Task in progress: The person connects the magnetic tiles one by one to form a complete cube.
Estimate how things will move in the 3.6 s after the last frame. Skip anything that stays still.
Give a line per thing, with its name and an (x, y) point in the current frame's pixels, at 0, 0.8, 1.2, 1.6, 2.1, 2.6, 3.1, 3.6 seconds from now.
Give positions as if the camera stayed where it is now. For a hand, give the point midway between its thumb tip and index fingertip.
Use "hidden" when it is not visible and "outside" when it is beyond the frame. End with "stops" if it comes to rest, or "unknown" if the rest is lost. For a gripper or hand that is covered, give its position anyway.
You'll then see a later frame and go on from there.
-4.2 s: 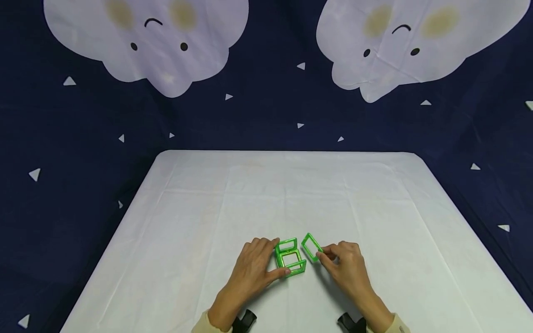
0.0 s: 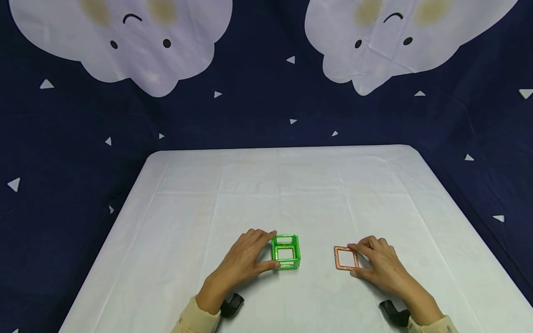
orange square magnetic tile: (346, 258) (344, 246) (333, 238) (318, 236) (296, 239) (285, 244) stops
right hand: (351, 260) (349, 248) (339, 239) (324, 238) (301, 241) (291, 246) stops

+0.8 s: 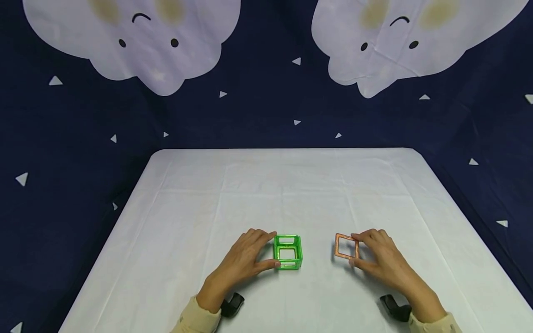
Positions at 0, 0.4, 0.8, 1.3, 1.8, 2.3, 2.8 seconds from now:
orange square magnetic tile: (347, 247) (337, 238) (322, 237) (300, 239) (289, 243) stops
right hand: (352, 249) (342, 241) (327, 239) (304, 242) (294, 246) stops

